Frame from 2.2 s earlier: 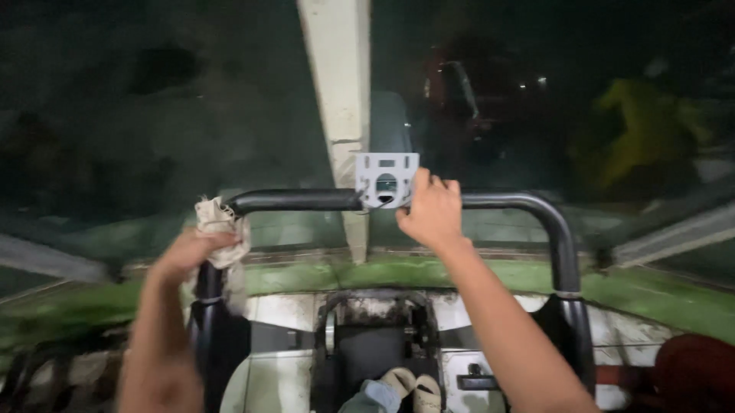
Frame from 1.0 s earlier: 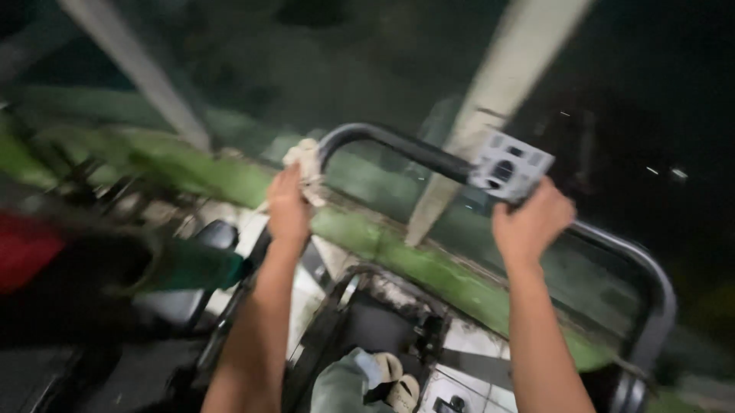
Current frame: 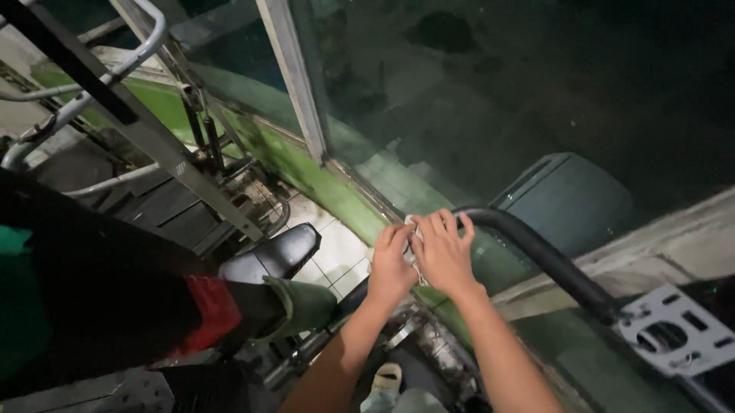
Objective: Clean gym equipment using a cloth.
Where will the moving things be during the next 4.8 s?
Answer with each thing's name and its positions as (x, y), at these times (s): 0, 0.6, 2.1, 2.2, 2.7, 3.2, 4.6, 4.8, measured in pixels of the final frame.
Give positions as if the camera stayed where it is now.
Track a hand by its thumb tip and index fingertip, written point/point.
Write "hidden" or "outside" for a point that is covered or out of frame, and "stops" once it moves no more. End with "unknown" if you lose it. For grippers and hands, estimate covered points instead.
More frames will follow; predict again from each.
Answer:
beige cleaning cloth: (412, 244) (402, 253) (401, 289) (398, 289) (397, 296) (397, 293) (392, 286) (385, 287)
left hand: (414, 247)/(413, 226) (398, 269)/(402, 231) (403, 300)/(382, 278) (398, 300)/(383, 281) (399, 309)/(382, 279) (398, 298)/(383, 277) (399, 309)/(379, 275) (383, 315)/(376, 291)
right hand: (414, 240)/(415, 221) (405, 256)/(407, 222) (416, 317)/(397, 283) (413, 313)/(400, 280) (408, 317)/(397, 277) (408, 314)/(399, 277) (400, 303)/(388, 283) (396, 304)/(381, 281)

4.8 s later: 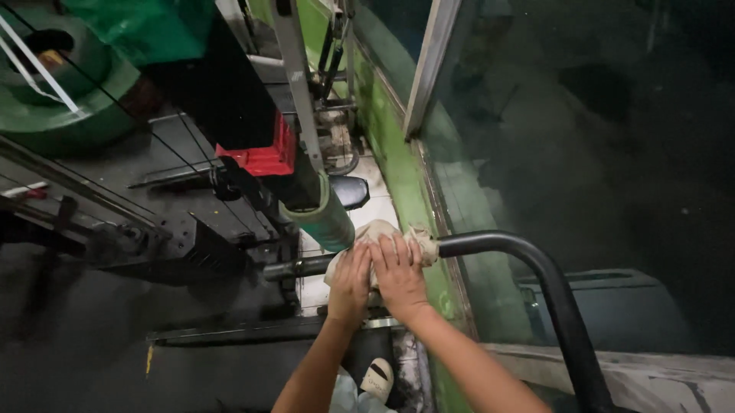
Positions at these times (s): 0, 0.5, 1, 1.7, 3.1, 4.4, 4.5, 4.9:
beige cleaning cloth: (379, 248) (394, 257) (393, 266) (388, 252) (412, 232) (419, 277) (427, 267) (375, 234)
left hand: (369, 272)/(369, 247) (392, 278)/(385, 243) (400, 281)/(384, 254) (393, 273)/(384, 236) (420, 254)/(403, 237) (399, 280)/(405, 268) (408, 256)/(420, 238) (437, 237)/(405, 204)
right hand: (383, 266)/(376, 240) (404, 263)/(403, 241) (412, 285)/(411, 267) (398, 265)/(393, 237) (436, 244)/(432, 227) (423, 297)/(435, 264) (428, 288)/(448, 252) (403, 248)/(413, 230)

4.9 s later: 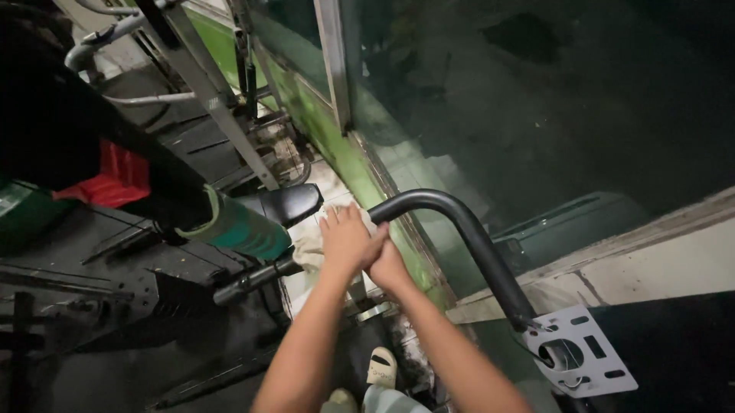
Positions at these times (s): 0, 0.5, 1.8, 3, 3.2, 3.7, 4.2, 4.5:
beige cleaning cloth: (327, 239) (345, 240) (299, 326) (269, 298) (269, 300) (250, 327) (285, 341) (272, 340)
left hand: (391, 234)/(353, 203) (373, 225)/(349, 214) (280, 364)/(275, 382) (324, 305)/(306, 281) (306, 320)/(296, 288) (269, 337)/(272, 315) (259, 327)/(266, 322) (249, 308)/(249, 307)
right hand: (360, 249)/(368, 229) (348, 259)/(366, 245) (295, 364)/(290, 323) (313, 285)/(346, 277) stops

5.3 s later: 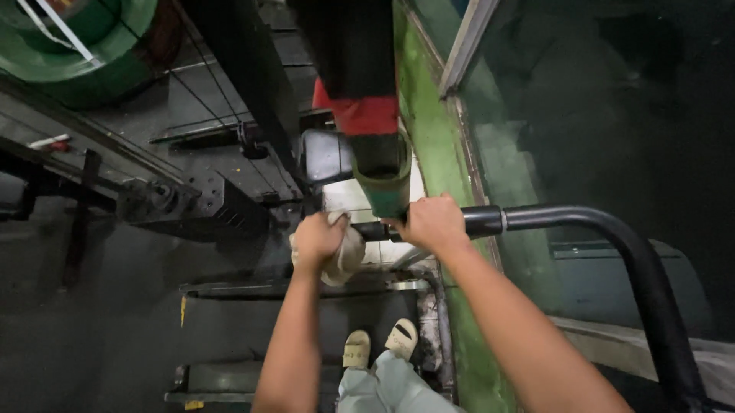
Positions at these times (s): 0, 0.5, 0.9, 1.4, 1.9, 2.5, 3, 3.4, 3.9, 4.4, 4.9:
beige cleaning cloth: (339, 252) (342, 236) (345, 242) (332, 247) (345, 234) (344, 222) (360, 252) (339, 271) (338, 243) (384, 263) (274, 276)
left hand: (345, 216)/(332, 220) (391, 236)/(376, 210) (403, 234)/(357, 203) (336, 203)/(333, 212) (393, 224)/(366, 222) (300, 261)/(327, 226) (311, 251)/(335, 223) (313, 267)/(318, 259) (359, 218)/(325, 239) (347, 228)/(336, 234) (266, 277)/(270, 269)
right hand: (383, 222)/(419, 224) (387, 223)/(421, 223) (387, 223)/(421, 219) (385, 220)/(421, 221) (391, 222)/(425, 221) (397, 226)/(435, 226) (404, 226)/(439, 226) (403, 223)/(438, 223) (403, 225)/(436, 223) (403, 223)/(442, 223) (415, 234)/(455, 230)

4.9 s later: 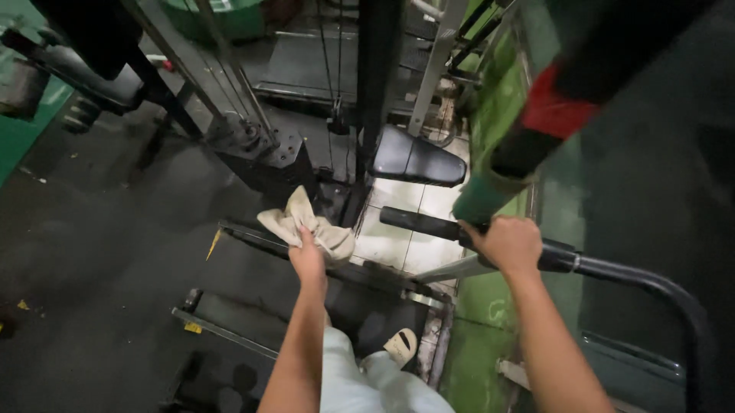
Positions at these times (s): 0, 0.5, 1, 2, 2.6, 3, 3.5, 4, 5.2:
beige cleaning cloth: (308, 229) (276, 232) (298, 214) (228, 317) (184, 282) (97, 218) outside outside outside
left hand: (302, 227)/(305, 222) (275, 237)/(269, 231) (294, 226)/(285, 214) (209, 335)/(202, 337) (159, 302)/(155, 300) (57, 234)/(48, 237) outside outside outside
right hand: (460, 226)/(497, 235) (440, 240)/(483, 221) (342, 200)/(338, 195) (258, 271)/(258, 270) (220, 235)/(219, 236) (157, 187)/(142, 173) (38, 92)/(36, 92) outside outside

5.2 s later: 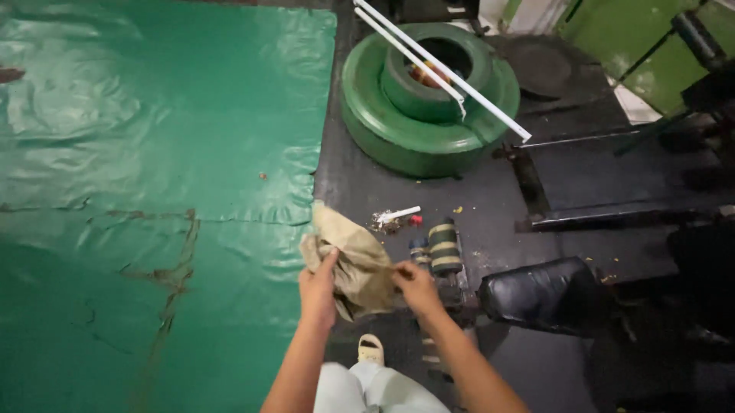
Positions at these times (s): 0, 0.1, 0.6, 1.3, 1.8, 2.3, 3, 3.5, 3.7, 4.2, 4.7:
beige cleaning cloth: (350, 264) (350, 250) (367, 190) (378, 127) (362, 158) (374, 144) (396, 165) (408, 183) (385, 183) (397, 187) (416, 208)
left hand: (333, 253)/(335, 251) (328, 231)/(329, 227) (324, 158)/(325, 162) (346, 100)/(357, 99) (346, 114)/(356, 116) (359, 100)/(365, 76) (374, 116)/(369, 119) (396, 161)/(407, 178) (377, 188)/(389, 213) (382, 139)/(395, 158) (416, 199)/(436, 202)
right hand: (393, 276)/(390, 272) (400, 250)/(395, 247) (438, 197)/(434, 197) (424, 167)/(426, 166) (403, 171)/(414, 167) (415, 198)/(444, 168) (439, 186)/(436, 189) (431, 179)/(425, 180) (401, 156)/(394, 150) (451, 219)/(457, 219) (455, 232)/(436, 216)

